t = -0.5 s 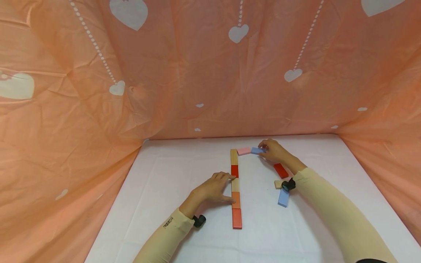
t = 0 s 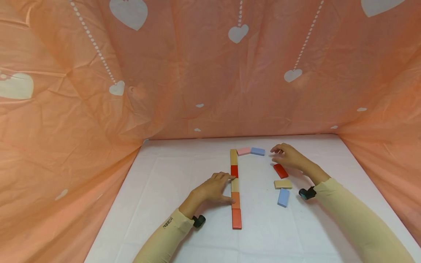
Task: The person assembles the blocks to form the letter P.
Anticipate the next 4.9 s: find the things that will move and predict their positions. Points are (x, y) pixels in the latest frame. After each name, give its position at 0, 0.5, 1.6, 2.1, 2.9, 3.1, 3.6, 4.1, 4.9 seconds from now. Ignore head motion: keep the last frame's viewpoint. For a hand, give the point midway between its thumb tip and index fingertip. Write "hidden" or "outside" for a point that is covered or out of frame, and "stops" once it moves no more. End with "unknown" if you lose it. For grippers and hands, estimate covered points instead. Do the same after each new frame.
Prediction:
red block: (281, 171) (281, 171) (278, 166) (272, 161) stops
right hand: (269, 157) (277, 167) (275, 167) (270, 162) (268, 161) (268, 161) (268, 160) (282, 163) (302, 172)

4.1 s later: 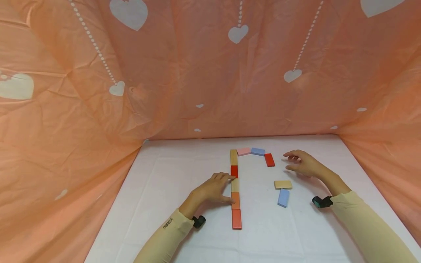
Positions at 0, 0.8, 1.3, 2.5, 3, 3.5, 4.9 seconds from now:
small pink block: hidden (308, 171) (308, 171) (271, 166) (257, 169) (246, 174) (242, 175)
right hand: (282, 163) (302, 172) (305, 175) (268, 169) (254, 172) (244, 176) (246, 176)

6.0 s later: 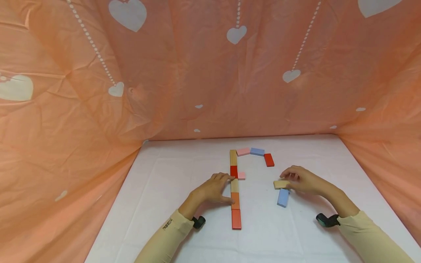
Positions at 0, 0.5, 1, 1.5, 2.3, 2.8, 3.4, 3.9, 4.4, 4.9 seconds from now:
natural wood block: (282, 184) (282, 184) (276, 179) (263, 175) (253, 174) stops
right hand: (280, 183) (282, 187) (277, 180) (263, 176) (253, 176) (252, 176) (253, 175) (266, 180) (276, 191) (279, 199)

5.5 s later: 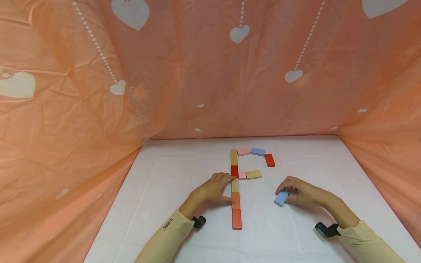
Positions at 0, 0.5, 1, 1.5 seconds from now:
blue block: (282, 198) (276, 181) (271, 172) (269, 171)
right hand: (278, 198) (273, 182) (268, 173) (265, 173)

